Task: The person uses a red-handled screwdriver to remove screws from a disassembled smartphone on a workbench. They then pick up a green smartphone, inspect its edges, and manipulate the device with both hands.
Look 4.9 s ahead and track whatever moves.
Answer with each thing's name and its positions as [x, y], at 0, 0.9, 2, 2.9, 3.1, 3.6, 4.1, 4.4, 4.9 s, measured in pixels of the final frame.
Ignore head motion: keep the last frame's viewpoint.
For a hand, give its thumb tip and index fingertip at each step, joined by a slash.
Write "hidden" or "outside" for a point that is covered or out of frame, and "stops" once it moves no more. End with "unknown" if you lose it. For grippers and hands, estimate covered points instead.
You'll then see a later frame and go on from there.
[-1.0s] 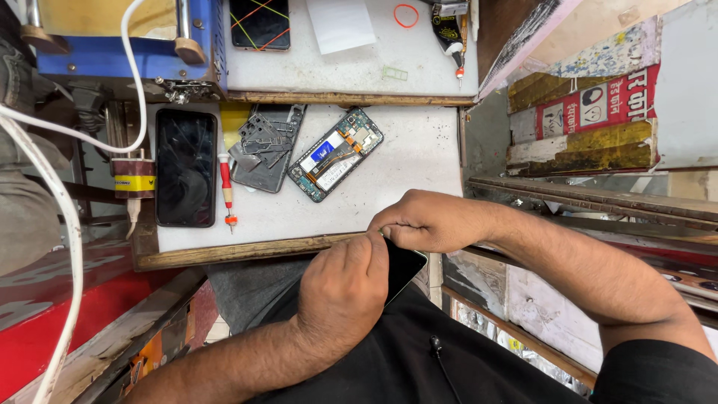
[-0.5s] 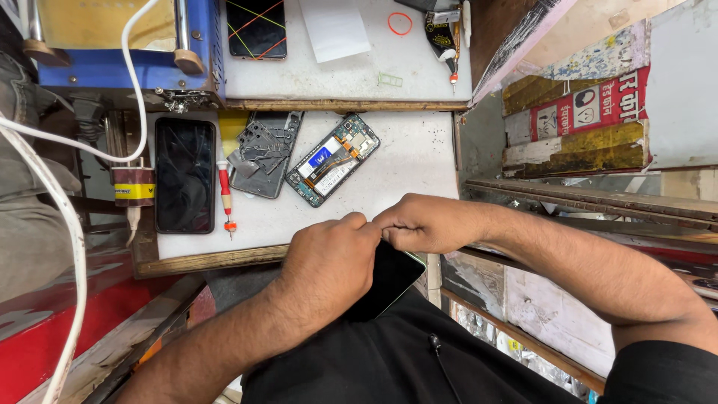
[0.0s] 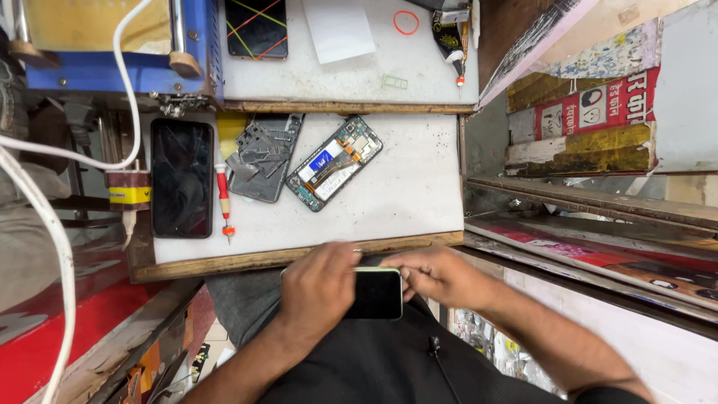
green smartphone: [365, 293] [336, 311] [342, 313] [389, 228] [389, 212] [390, 209] stops
left hand: [350, 255]/[347, 249] [317, 247]/[307, 247] [341, 254]/[333, 248] [370, 232]/[380, 216] [379, 207]/[379, 194] [377, 203]/[381, 189] [386, 204]/[379, 180] [376, 196]/[378, 175] [374, 201]/[383, 184]
right hand: [407, 271]/[382, 263] [390, 318]/[363, 307] [394, 325]/[352, 289] [410, 224]/[389, 214] [406, 203]/[389, 195] [407, 197]/[382, 191] [399, 194]/[381, 184] [397, 191]/[382, 181] [404, 193]/[383, 188]

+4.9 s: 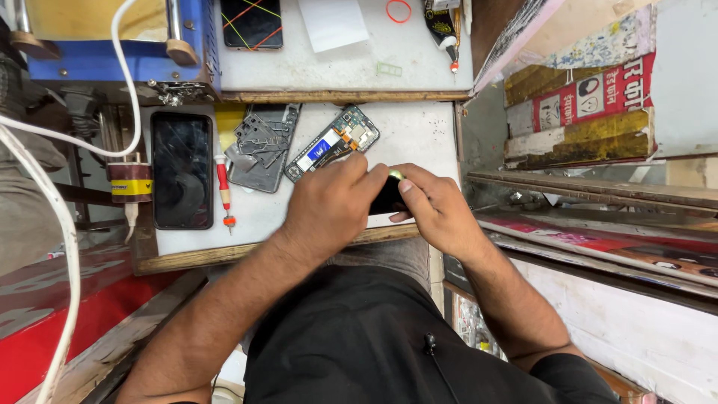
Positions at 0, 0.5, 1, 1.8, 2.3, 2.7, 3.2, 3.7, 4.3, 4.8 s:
green smartphone: [385, 194] [401, 195] [394, 198] [392, 191] [385, 187] [376, 194] [381, 195] [382, 191] [377, 198] [384, 202]
thin metal pry tool: hidden hidden hidden hidden hidden hidden [377, 203] [378, 198] [272, 198] [179, 111]
left hand: [372, 189]/[381, 171] [383, 196]/[393, 171] [379, 197]/[377, 177] [376, 201]/[380, 187] [368, 205]/[374, 184] [354, 214]/[354, 202] [371, 211]/[369, 204] [377, 207]/[374, 201] [294, 168]/[292, 162] [238, 140]/[215, 131]
right hand: [402, 180]/[381, 176] [416, 177]/[390, 177] [408, 184]/[386, 182] [406, 184]/[388, 181] [401, 188]/[389, 172] [407, 191]/[399, 177] [412, 193]/[406, 180] [411, 189]/[410, 176] [411, 189]/[407, 171] [431, 187]/[431, 182]

